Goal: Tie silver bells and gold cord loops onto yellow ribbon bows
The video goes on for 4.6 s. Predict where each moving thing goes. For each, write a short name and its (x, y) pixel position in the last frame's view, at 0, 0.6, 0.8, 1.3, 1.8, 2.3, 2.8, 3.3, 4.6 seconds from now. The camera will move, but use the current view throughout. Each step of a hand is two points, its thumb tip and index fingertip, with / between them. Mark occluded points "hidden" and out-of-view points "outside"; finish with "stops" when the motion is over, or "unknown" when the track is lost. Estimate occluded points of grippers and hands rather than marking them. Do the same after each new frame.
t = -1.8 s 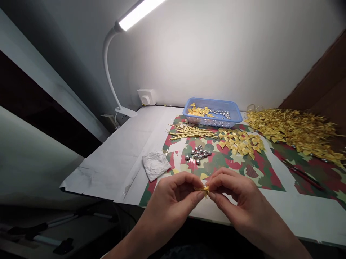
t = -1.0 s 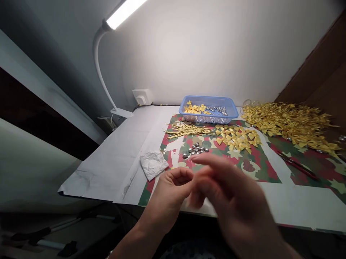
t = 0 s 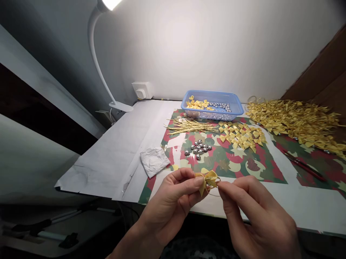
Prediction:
left hand: (204, 180)/(196, 177) (206, 181)/(196, 178) (206, 181)/(196, 178) (205, 181)/(195, 177) (206, 179)/(197, 177) (209, 181)/(201, 179) (210, 180)/(203, 179) (210, 180)/(201, 178) (218, 176)/(208, 175)
right hand: (227, 194)/(217, 186) (226, 192)/(216, 185) (225, 192)/(215, 186) (226, 192)/(216, 186) (223, 188)/(215, 186) (223, 182)/(216, 187) (222, 183)/(215, 186) (222, 180)/(215, 185) (216, 171)/(213, 174)

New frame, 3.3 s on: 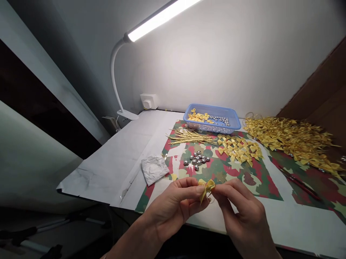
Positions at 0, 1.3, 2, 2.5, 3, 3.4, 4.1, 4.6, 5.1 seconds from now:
yellow ribbon bow with bell and gold cord: (207, 188) (208, 185) (211, 187) (213, 190) (218, 191) (222, 199) (224, 206) (225, 212) (221, 208)
left hand: (207, 190)/(199, 188) (216, 187)/(206, 186) (214, 188)/(203, 187) (214, 187)/(205, 186) (218, 189)/(207, 185) (226, 198)/(217, 187) (228, 213)/(226, 205) (223, 212)/(224, 210) (220, 212)/(221, 206)
right hand: (219, 191)/(212, 195) (214, 182)/(210, 185) (210, 161)/(208, 165) (204, 160)/(206, 167) (230, 169)/(228, 171) (226, 190)/(222, 195) (233, 199)/(226, 200) (265, 219)/(268, 239) (235, 227)/(226, 219)

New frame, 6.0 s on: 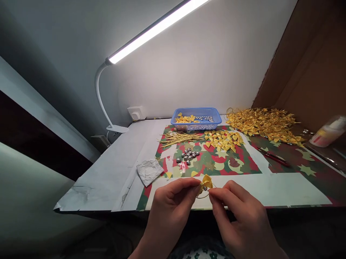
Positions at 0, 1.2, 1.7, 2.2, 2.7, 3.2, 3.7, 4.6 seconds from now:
yellow ribbon bow with bell and gold cord: (206, 183) (205, 190) (204, 189) (204, 190) (205, 189) (201, 178) (203, 179) (206, 186)
left hand: (202, 189)/(204, 185) (206, 188)/(208, 194) (203, 188)/(204, 192) (205, 188)/(205, 195) (209, 187)/(208, 191) (196, 181)/(201, 185) (195, 182)/(204, 188) (203, 186)/(202, 189)
right hand: (216, 197)/(209, 197) (213, 194)/(208, 199) (214, 196)/(204, 191) (213, 193)/(205, 196) (213, 190)/(209, 186) (212, 179)/(205, 179) (210, 171)/(207, 181) (206, 182)/(208, 191)

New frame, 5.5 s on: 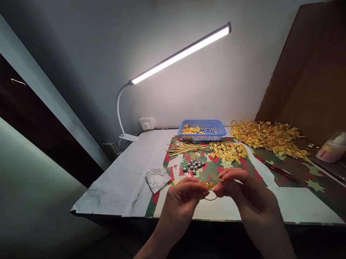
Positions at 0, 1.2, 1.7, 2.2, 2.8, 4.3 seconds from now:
yellow ribbon bow with bell and gold cord: (210, 186) (208, 190) (208, 193) (207, 192) (209, 176) (209, 187)
left hand: (207, 190)/(211, 193) (209, 193)/(210, 196) (210, 194)/(210, 197) (210, 191)/(210, 197) (209, 184)/(213, 188) (214, 179)/(207, 182)
right hand: (226, 181)/(222, 183) (220, 190)/(209, 190) (217, 190)/(211, 195) (215, 190)/(211, 196) (215, 185)/(204, 183) (214, 173)/(213, 180)

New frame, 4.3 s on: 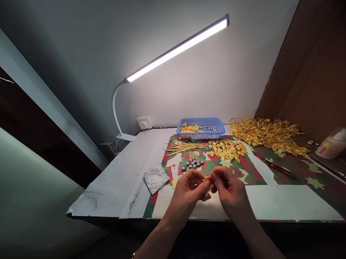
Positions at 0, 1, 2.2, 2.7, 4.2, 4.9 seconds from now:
yellow ribbon bow with bell and gold cord: (208, 187) (209, 188) (210, 198) (211, 199) (207, 184) (210, 191)
red thread snips: (278, 168) (278, 168) (278, 168) (278, 168) (217, 195) (230, 183)
left hand: (213, 179)/(205, 182) (210, 186)/(210, 193) (215, 193)/(215, 193) (218, 202)/(216, 195) (210, 189)/(208, 177) (213, 189)/(213, 183)
right hand: (212, 173)/(212, 180) (212, 173)/(212, 180) (226, 168)/(227, 174) (224, 172)/(224, 179) (223, 202)/(215, 200) (216, 186)/(223, 198)

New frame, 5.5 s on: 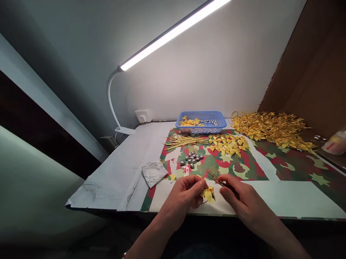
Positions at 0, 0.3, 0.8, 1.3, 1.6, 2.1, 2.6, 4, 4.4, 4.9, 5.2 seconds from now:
yellow ribbon bow with bell and gold cord: (209, 194) (208, 199) (209, 202) (209, 197) (209, 193) (206, 188) (214, 181) (219, 185) (213, 181) (211, 175) (211, 172)
red thread snips: (223, 183) (218, 195) (217, 198) (229, 181) (234, 174) (250, 178) stops
left hand: (209, 179)/(208, 192) (210, 181)/(209, 193) (210, 183)/(209, 195) (210, 178)/(208, 190) (214, 176)/(208, 188) (209, 170)/(206, 181) (222, 184)/(218, 173) (213, 191)/(221, 179) (206, 179)/(214, 177) (202, 180)/(210, 173) (203, 178)/(211, 175)
right hand: (217, 184)/(216, 188) (224, 193)/(239, 212) (220, 192)/(227, 213) (228, 182)/(225, 193) (235, 175)/(230, 170) (216, 177)/(215, 187) (254, 165)/(248, 162) (227, 187)/(224, 191) (220, 195)/(218, 193) (225, 182)/(217, 171) (222, 176)/(214, 173)

